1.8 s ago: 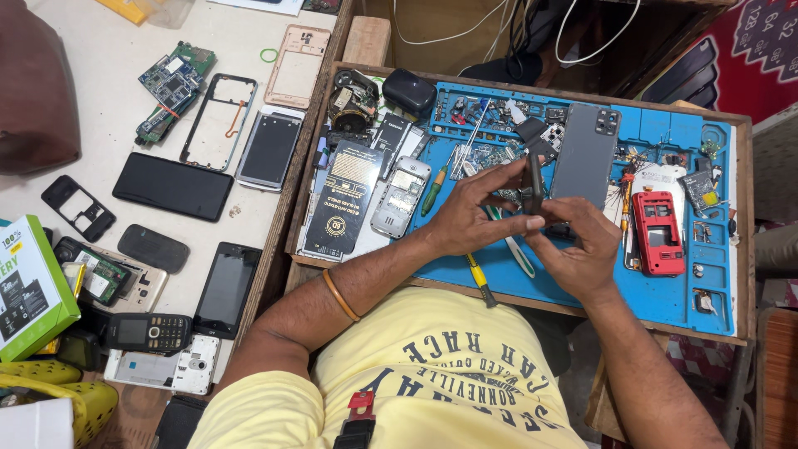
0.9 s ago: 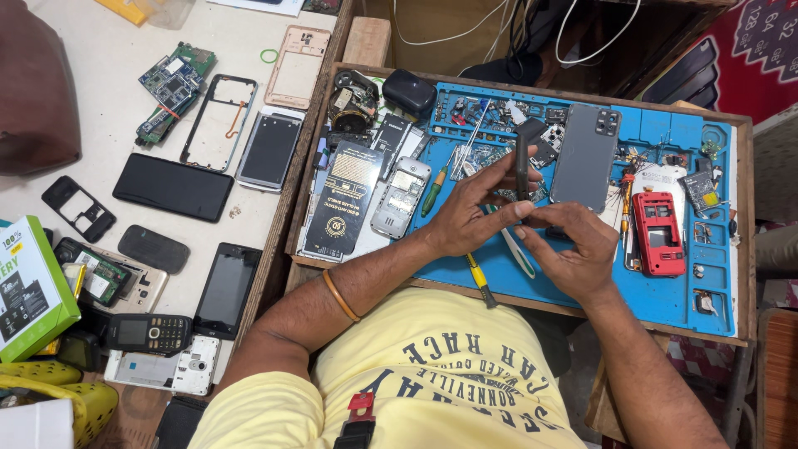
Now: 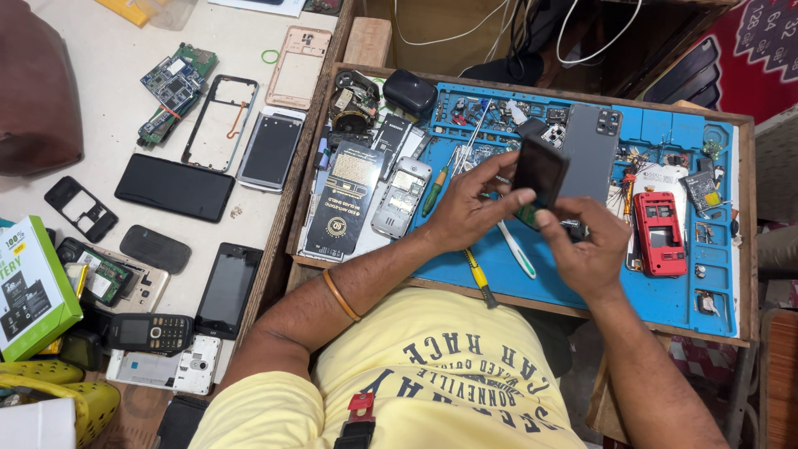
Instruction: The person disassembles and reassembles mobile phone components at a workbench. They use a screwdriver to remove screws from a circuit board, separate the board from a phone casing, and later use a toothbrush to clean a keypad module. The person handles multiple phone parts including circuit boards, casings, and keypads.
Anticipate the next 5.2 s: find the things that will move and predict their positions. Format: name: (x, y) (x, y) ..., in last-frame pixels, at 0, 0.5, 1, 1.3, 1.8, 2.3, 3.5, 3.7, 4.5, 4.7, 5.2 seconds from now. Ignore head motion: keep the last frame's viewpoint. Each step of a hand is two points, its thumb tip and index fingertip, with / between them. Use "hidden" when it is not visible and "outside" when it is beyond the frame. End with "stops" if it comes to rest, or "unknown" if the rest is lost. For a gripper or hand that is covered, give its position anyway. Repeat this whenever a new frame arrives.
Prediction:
black phone with exposed green keypad board: (539, 181) (554, 177) (549, 177) (522, 152) (348, 161) (358, 159) (361, 192) stops
yellow-green phone inner frame: hidden hidden hidden hidden hidden hidden hidden (615, 206) (536, 183) (519, 174) (500, 168)
white phone back cover: (615, 203) (615, 203) (615, 203) (615, 203) (615, 203) (615, 203) (627, 204) (636, 192) (558, 166) (541, 160) (530, 157)
white phone front with circuit board: hidden hidden hidden hidden hidden hidden hidden (618, 206) (539, 182) (522, 173) (504, 167)
small component with thin black wires: hidden hidden hidden hidden hidden hidden (611, 207) (606, 207) (584, 206) (578, 206) (607, 201)
left hand: (526, 200)/(526, 153) (519, 195)/(533, 159) (515, 191)/(527, 160) (502, 154)/(512, 134) (343, 157)/(339, 137) (356, 170)/(341, 142) (444, 206)/(445, 174) (458, 209)/(459, 180) (541, 182)/(516, 136) (519, 169)/(496, 121) (504, 162)/(482, 116)
right hand: (541, 214)/(552, 205) (571, 201)/(571, 195) (561, 202)/(564, 199) (546, 208)/(547, 195) (638, 175)/(639, 169) (593, 194)/(625, 170) (584, 264)/(611, 199) (612, 244)/(627, 195) (552, 232)/(563, 207) (593, 210)/(594, 200) (619, 214)/(629, 202)

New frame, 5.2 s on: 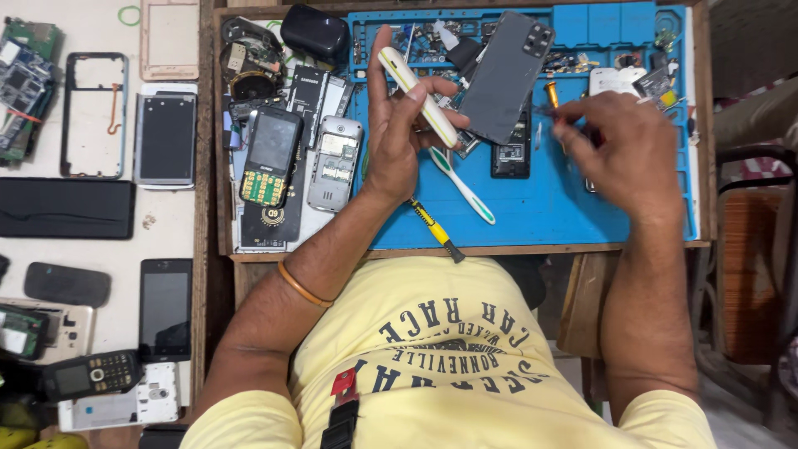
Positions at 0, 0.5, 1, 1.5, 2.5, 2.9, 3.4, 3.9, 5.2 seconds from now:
yellow-green phone inner frame: (418, 96) (410, 98) (445, 106) (457, 104) (465, 123) (491, 131) (502, 143) (529, 144) (515, 140)
white phone back cover: (414, 99) (406, 101) (438, 109) (452, 107) (459, 124) (485, 131) (496, 144) (531, 148) (503, 148)
white phone front with circuit board: (421, 94) (413, 95) (450, 104) (462, 103) (470, 122) (497, 131) (509, 142) (527, 139) hidden
small component with thin black wires: (546, 111) (483, 9) (485, 33) stops
left hand: (418, 89)/(384, 31) (408, 92)/(374, 37) (447, 109)/(414, 38) (462, 111)/(426, 47) (472, 128)/(443, 55) (497, 169)/(481, 91) (502, 180)/(500, 113) (508, 183)/(506, 116) (508, 188)/(506, 114)
right hand: (560, 124)/(570, 107) (491, 27)/(490, 12) (495, 132)/(500, 107) (491, 159)/(494, 144) (485, 175)/(490, 133) (505, 146)/(509, 126) (510, 164)/(523, 135) (548, 145)/(554, 112) (533, 157)/(537, 120)

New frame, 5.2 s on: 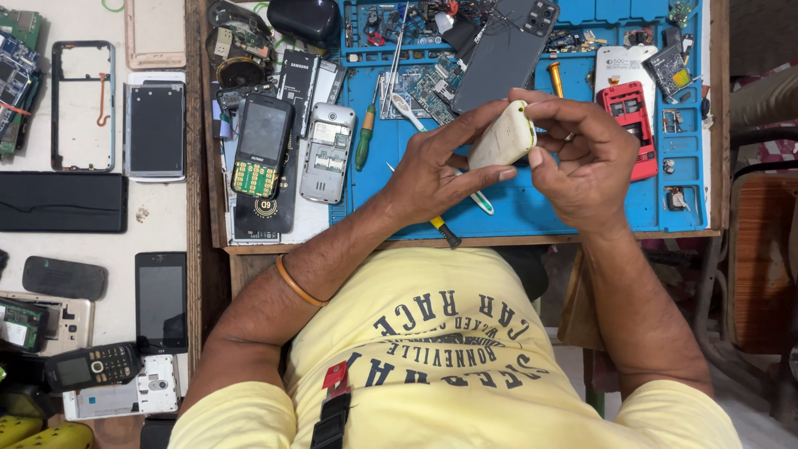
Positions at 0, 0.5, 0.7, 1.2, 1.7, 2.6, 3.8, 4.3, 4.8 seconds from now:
yellow-green phone inner frame: (514, 130) (515, 130) (514, 128) (514, 129) (512, 132) (510, 145) (500, 145) (501, 147) (507, 143)
white phone front with circuit board: hidden hidden hidden hidden (508, 127) (502, 135) stops
left hand: (507, 180)/(505, 102) (506, 177)/(503, 100) (505, 175)/(500, 97) (503, 175)/(498, 95) (495, 157)/(498, 128) (501, 162)/(498, 109) (506, 170)/(493, 110) (506, 176)/(493, 115) (506, 178)/(496, 116)
right hand: (532, 147)/(537, 109) (522, 151)/(544, 111) (518, 150)/(543, 108) (510, 157)/(543, 109) (532, 147)/(551, 107) (541, 147)/(545, 97) (534, 152)/(536, 91) (531, 156)/(532, 98) (538, 154)/(533, 101)

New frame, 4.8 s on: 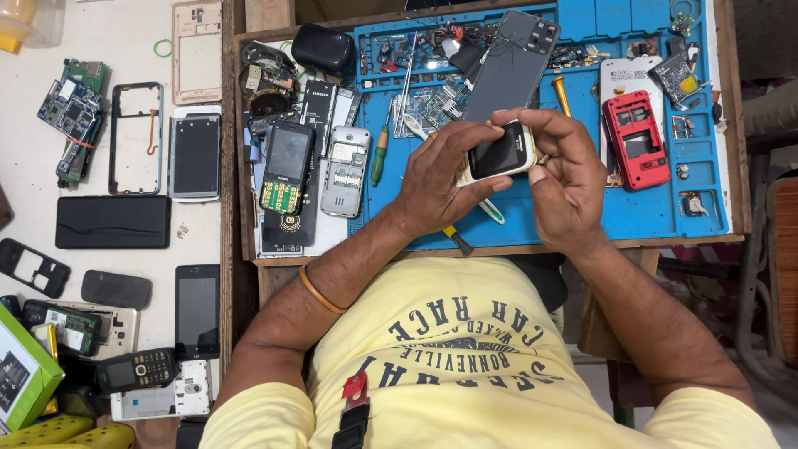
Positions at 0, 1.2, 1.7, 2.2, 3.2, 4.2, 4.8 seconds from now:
yellow-green phone inner frame: (505, 157) (462, 126) (492, 141) (500, 151) (484, 149) (478, 142) (484, 147)
white phone back cover: hidden (528, 140) (535, 113) stops
white phone front with circuit board: (497, 153) (457, 120) (498, 147) (506, 152) hidden (488, 147) hidden
left hand: (508, 189)/(494, 133) (457, 120)/(470, 83) (502, 174)/(496, 105) (500, 165)/(499, 98) (512, 186)/(498, 103) (487, 199)/(494, 104) (495, 177)/(501, 107)
right hand: (535, 166)/(526, 117) (547, 127)/(544, 117) (519, 142)/(532, 111) (527, 139)/(533, 100) (526, 150)/(526, 129) (495, 160)/(515, 107) (508, 154)/(518, 113)

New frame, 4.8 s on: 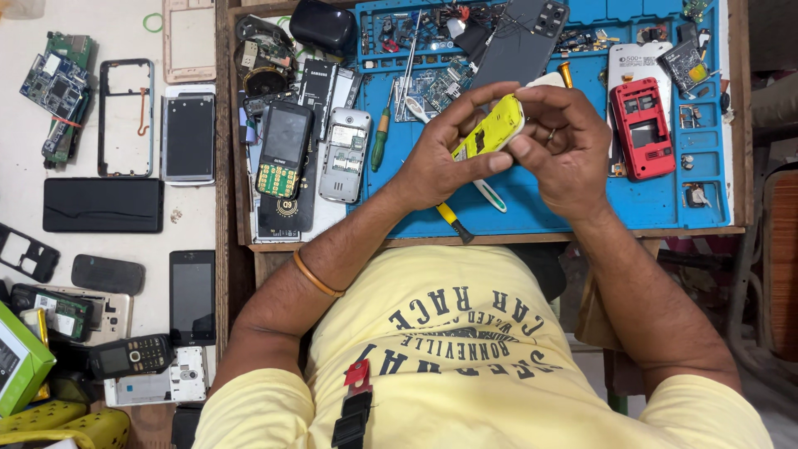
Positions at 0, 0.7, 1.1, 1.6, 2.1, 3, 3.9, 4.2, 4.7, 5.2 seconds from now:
yellow-green phone inner frame: (489, 131) (485, 135) (489, 135) (483, 128) (472, 95) (465, 100) (455, 128) (457, 133) (465, 139) (475, 133)
white phone front with circuit board: hidden hidden hidden hidden (476, 90) (472, 97) (466, 128) (469, 131) (478, 138) (489, 136)
left hand: (500, 162)/(507, 88) (508, 172)/(508, 97) (510, 168)/(507, 92) (506, 160)/(494, 83) (462, 108)/(435, 44) (485, 126)/(443, 35) (472, 118)/(460, 59) (475, 123)/(465, 68) (485, 144)/(478, 83) (487, 185)/(485, 80)
right hand: (514, 139)/(525, 95) (525, 142)/(529, 96) (526, 143)/(534, 96) (516, 139)/(524, 97) (507, 142)/(526, 120) (496, 150)/(495, 125) (471, 172)/(479, 117) (471, 174)/(473, 124) (477, 165)/(482, 98) (488, 162)/(496, 90)

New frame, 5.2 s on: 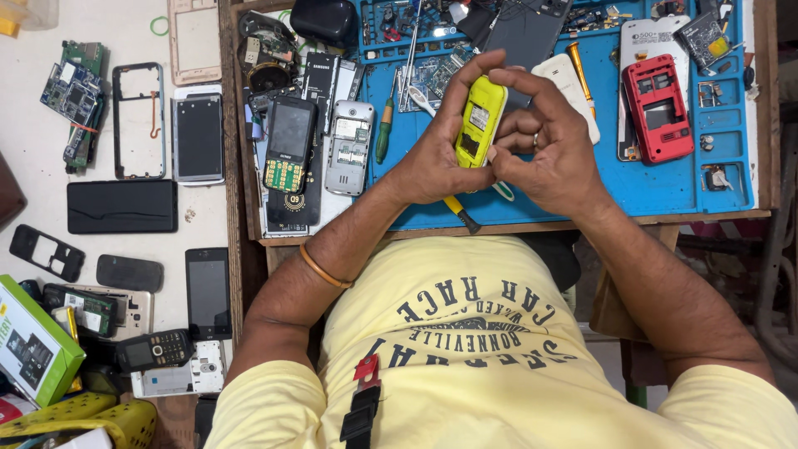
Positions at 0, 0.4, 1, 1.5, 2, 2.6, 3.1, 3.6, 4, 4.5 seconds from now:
yellow-green phone inner frame: (480, 122) (483, 124) (487, 128) (488, 140) (487, 135) (483, 141) (486, 141) (482, 142) (469, 117) (443, 103)
white phone front with circuit board: (495, 125) (498, 126) (501, 132) (500, 145) (498, 138) (496, 142) (501, 142) (512, 137) stops
left hand: (495, 176)/(489, 66) (499, 177)/(493, 66) (505, 175)/(505, 62) (502, 184)/(517, 88) (513, 182)/(515, 85) (511, 188)/(508, 94) (511, 179)/(511, 96) (496, 174)/(520, 88) (483, 133)/(487, 47) (414, 68)/(447, 33)
right hand: (495, 152)/(500, 76) (502, 134)/(502, 81) (512, 120)/(511, 92) (509, 149)/(507, 104) (524, 127)/(516, 99) (503, 152)/(507, 114) (511, 148)/(510, 109) (540, 127)/(529, 104) (547, 96)/(534, 72) (527, 113)/(538, 85)

